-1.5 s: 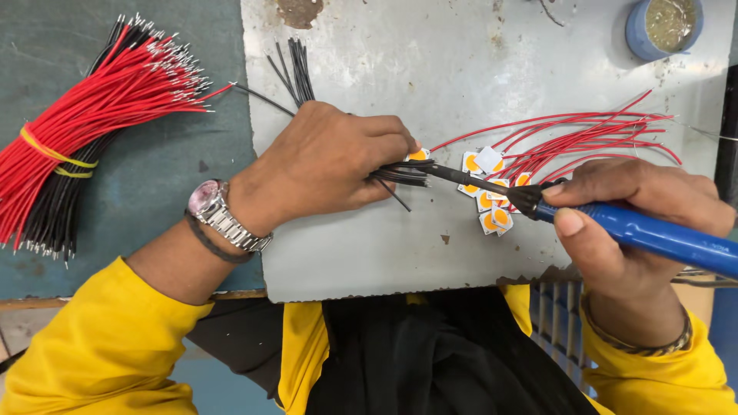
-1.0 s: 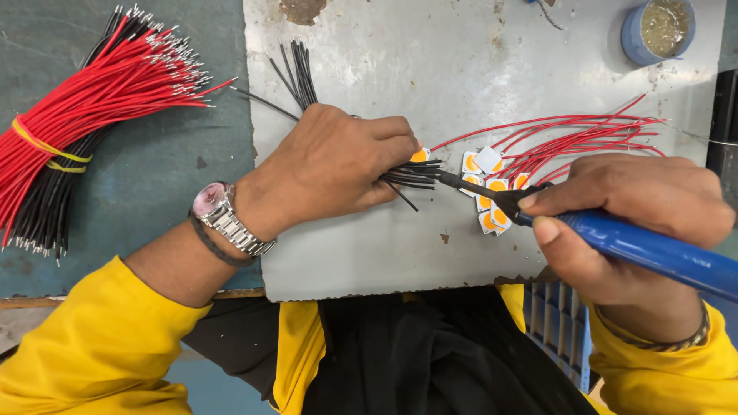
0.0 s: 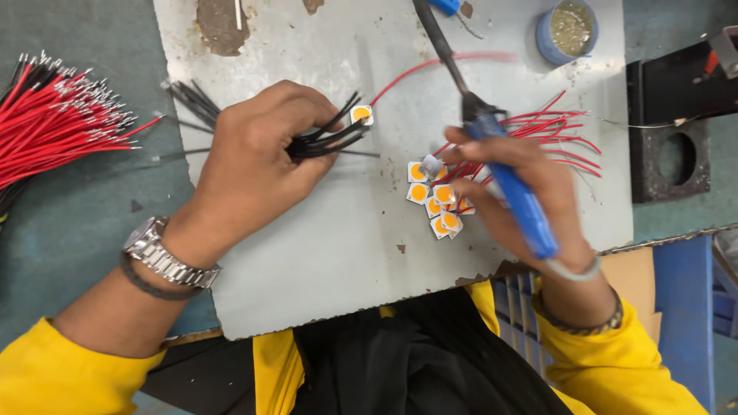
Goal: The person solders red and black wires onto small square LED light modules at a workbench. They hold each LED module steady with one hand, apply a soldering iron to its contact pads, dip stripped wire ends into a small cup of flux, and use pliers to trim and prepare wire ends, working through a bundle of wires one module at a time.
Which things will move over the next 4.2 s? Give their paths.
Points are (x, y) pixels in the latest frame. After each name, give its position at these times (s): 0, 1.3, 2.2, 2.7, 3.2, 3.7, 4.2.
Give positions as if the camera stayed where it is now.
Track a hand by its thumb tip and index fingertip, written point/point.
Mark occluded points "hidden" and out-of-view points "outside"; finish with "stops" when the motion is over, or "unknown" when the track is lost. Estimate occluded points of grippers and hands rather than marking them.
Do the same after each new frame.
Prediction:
blue soldering iron: (487, 129) (442, 187) (525, 229) (507, 230) (502, 226) (520, 231) (502, 223)
small bunch of black wires: (265, 136) (307, 215) (299, 208) stops
square LED module with wire: (362, 115) (369, 93) stops
left hand: (332, 146)/(330, 119) (376, 250)/(368, 231) (358, 228)/(354, 226) stops
right hand: (454, 186)/(471, 147) (419, 227)/(436, 209) (556, 226)/(563, 215) (524, 229)/(525, 218) (519, 227)/(523, 218) (537, 237)/(536, 219) (519, 223)/(523, 211)

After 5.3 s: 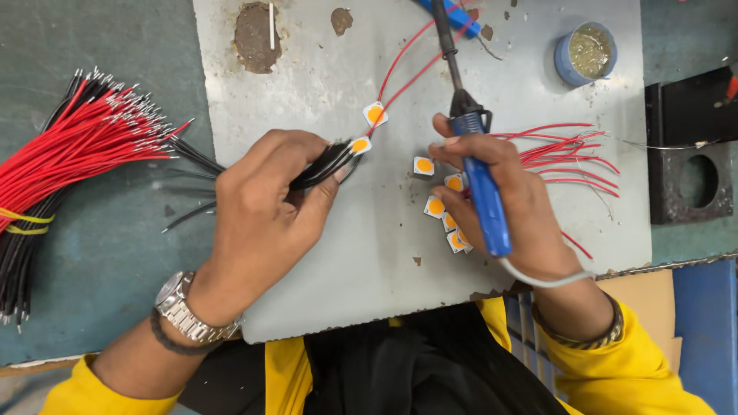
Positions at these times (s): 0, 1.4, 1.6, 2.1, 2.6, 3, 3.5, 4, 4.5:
blue soldering iron: (467, 124) (464, 179) (553, 182) (523, 230) (518, 245) (513, 236) (521, 236) (511, 242) (521, 243)
small bunch of black wires: (259, 179) (303, 216) stops
square LED module with wire: (424, 166) (397, 201) stops
left hand: (334, 172)/(322, 156) (378, 235)/(365, 225) (368, 229)/(361, 226) (367, 227)/(360, 226) (367, 228)/(361, 226) (365, 226)/(363, 224) (364, 225)/(363, 225) (367, 226)/(362, 229) (367, 227)/(368, 223)
right hand: (439, 193)/(457, 146) (450, 230)/(453, 204) (589, 227)/(579, 196) (547, 229)/(550, 228) (534, 248)/(534, 237) (535, 237)/(536, 229) (546, 236)/(548, 226) (530, 241)/(532, 235) (540, 239)/(543, 237)

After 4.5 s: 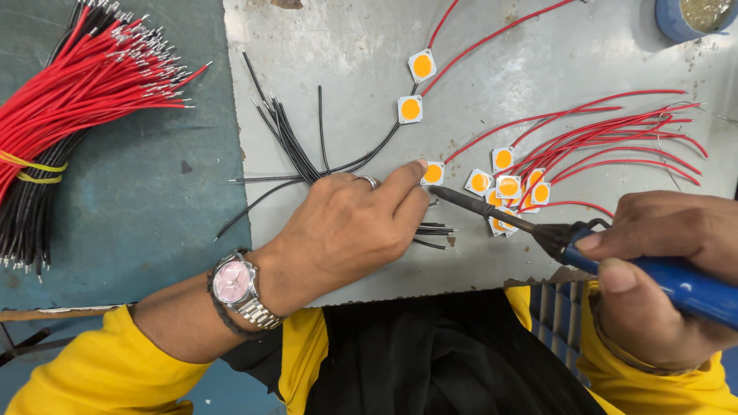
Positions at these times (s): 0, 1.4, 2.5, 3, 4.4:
blue soldering iron: (580, 246) (685, 209) (659, 255) (649, 246) (625, 297)
small bunch of black wires: (322, 190) (361, 179) (393, 165) (393, 163) (359, 250)
square LED module with wire: (432, 173) (488, 162) stops
square LED module with wire: (479, 182) (479, 182) (486, 181) (487, 184) (454, 228)
left hand: (396, 206)/(396, 202) (433, 209)/(444, 186) (450, 221)/(476, 181) (458, 215)/(483, 180) (427, 265)/(419, 272)
right hand: (609, 246)/(609, 241) outside/(715, 223) (709, 272)/(697, 258) (680, 252)/(667, 240) (669, 314)/(661, 291)

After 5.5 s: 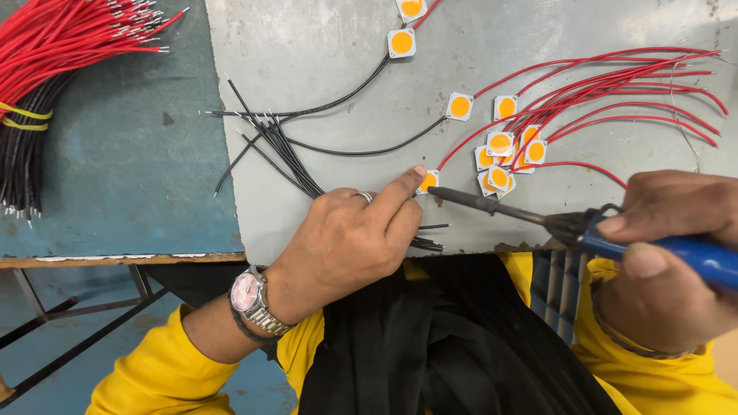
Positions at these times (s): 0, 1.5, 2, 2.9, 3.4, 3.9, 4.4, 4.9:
blue soldering iron: (594, 233) (604, 237) (577, 233) (594, 240) (574, 246) (594, 238) (560, 259) (588, 249)
right hand: (636, 239)/(630, 225) (637, 246)/(627, 229) (610, 235)/(611, 225) (645, 259)/(638, 251) (615, 247)/(615, 236) (637, 247)/(632, 235) (575, 280)/(571, 263) (626, 256)/(627, 240)

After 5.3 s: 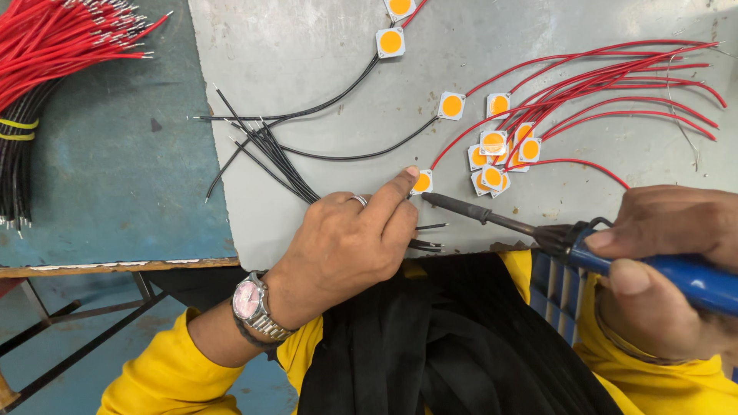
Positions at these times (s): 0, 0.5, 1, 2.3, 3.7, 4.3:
blue soldering iron: (581, 244) (703, 140) (506, 123) (629, 171) (595, 248) (567, 245)
small bunch of black wires: (319, 203) (296, 185) (277, 201) (314, 191) stops
square LED module with wire: (421, 181) (406, 121) (378, 86) stops
left hand: (393, 215)/(385, 220) (372, 173)/(356, 152) (361, 177)/(364, 156) (411, 221)/(401, 199) (409, 224)/(401, 199) (406, 223)/(395, 204)
right hand: (621, 256)/(624, 237) (700, 197)/(694, 158) (481, 178)/(497, 148) (629, 220)/(664, 162) (567, 253)/(572, 226) (575, 250)/(580, 232)

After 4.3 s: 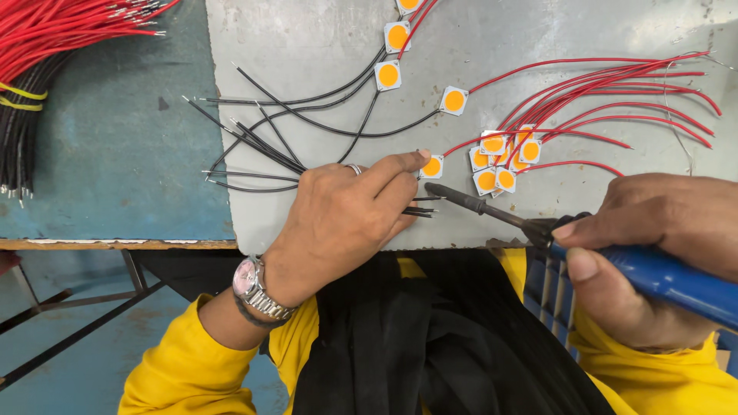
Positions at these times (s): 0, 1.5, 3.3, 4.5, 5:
blue soldering iron: (565, 237) (639, 226) hidden (494, 138) (517, 150)
small bunch of black wires: (311, 178) (313, 178) (274, 167) (300, 176) (307, 171)
square LED module with wire: (431, 166) (431, 167) (402, 85) stops
square LED module with wire: (494, 143) (494, 143) (494, 143) (426, 153) (432, 162)
left hand: (406, 215)/(396, 194) (413, 209)/(402, 190) (353, 135)/(351, 121) (402, 199)/(396, 181) (417, 208)/(416, 162)
right hand: (573, 243)/(579, 225) (658, 233)/(657, 213) outside (482, 175)/(484, 157) (491, 186)/(502, 169)

